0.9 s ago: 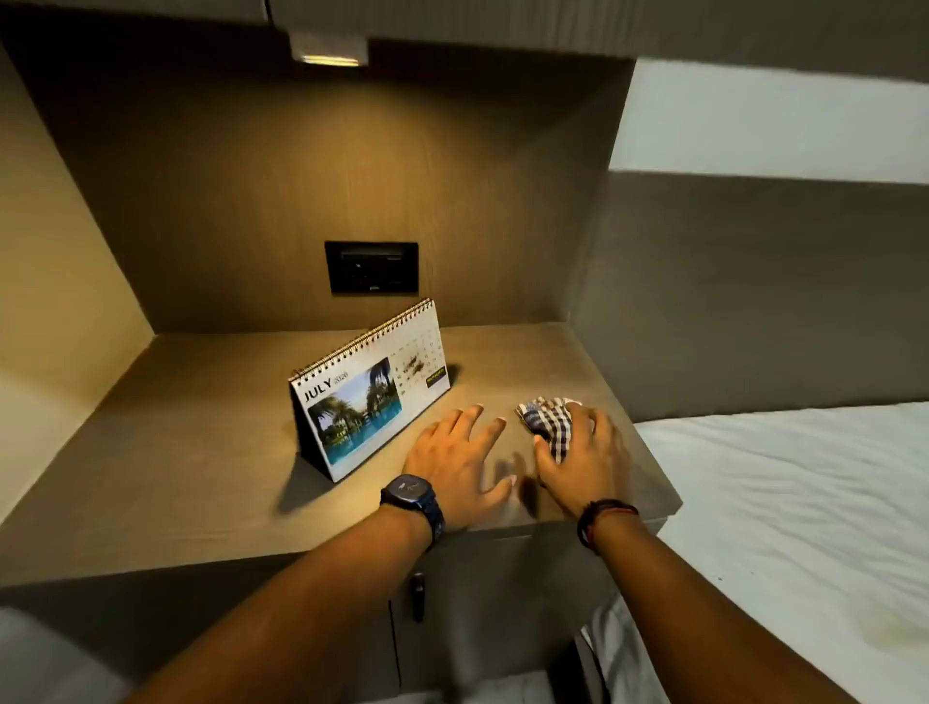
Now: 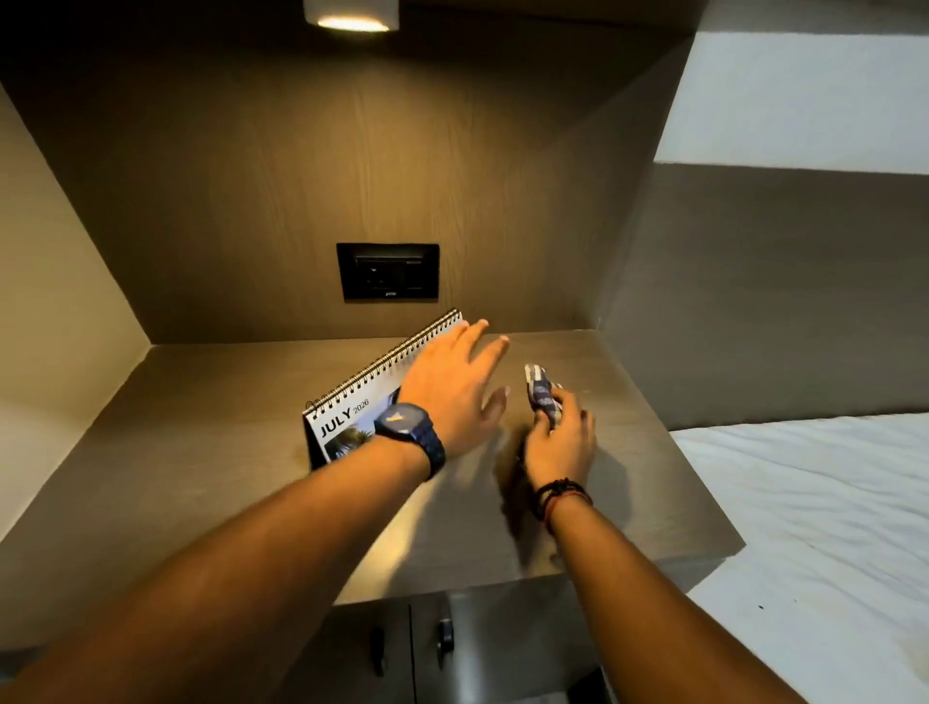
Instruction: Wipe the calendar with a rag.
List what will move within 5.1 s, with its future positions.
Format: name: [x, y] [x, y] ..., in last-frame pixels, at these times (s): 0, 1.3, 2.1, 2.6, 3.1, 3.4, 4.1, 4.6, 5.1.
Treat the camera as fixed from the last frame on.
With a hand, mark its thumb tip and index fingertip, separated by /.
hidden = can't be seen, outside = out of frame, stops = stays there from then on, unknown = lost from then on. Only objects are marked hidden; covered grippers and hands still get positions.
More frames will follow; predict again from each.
checkered rag: [543, 398] [438, 377] [436, 381] [424, 384] [407, 402] [402, 404] [397, 407] [392, 418] [585, 421]
left hand: [507, 388]/[501, 335] [435, 339]/[440, 302] [431, 340]/[441, 304] [435, 344]/[440, 303] [441, 351]/[437, 305] [442, 353]/[441, 300] [440, 358]/[442, 304] [441, 367]/[442, 304] [535, 432]/[528, 379]
right hand: [543, 420]/[548, 391] [434, 405]/[445, 379] [433, 415]/[449, 377] [423, 416]/[440, 373] [408, 427]/[424, 388] [410, 424]/[424, 388] [408, 416]/[423, 385] [405, 441]/[405, 411] [603, 451]/[596, 410]

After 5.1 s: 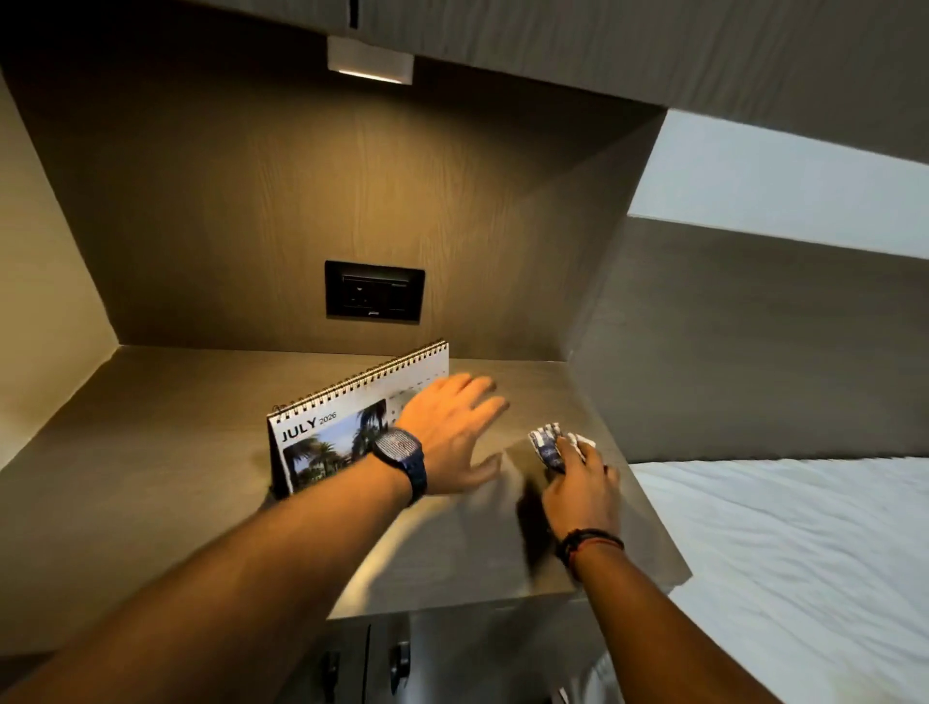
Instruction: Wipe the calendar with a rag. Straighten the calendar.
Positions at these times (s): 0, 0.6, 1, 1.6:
spiral desk calendar: [363, 421] [363, 421] [369, 421] [330, 403]
checkered rag: [553, 450] [554, 490] [567, 504] [567, 504]
left hand: [505, 457]/[502, 406] [501, 525]/[480, 456] [391, 454]/[316, 391] [294, 367]/[228, 328]
right hand: [566, 479]/[563, 440] [534, 484]/[561, 449] [423, 359]/[470, 343] [385, 375]/[427, 375]

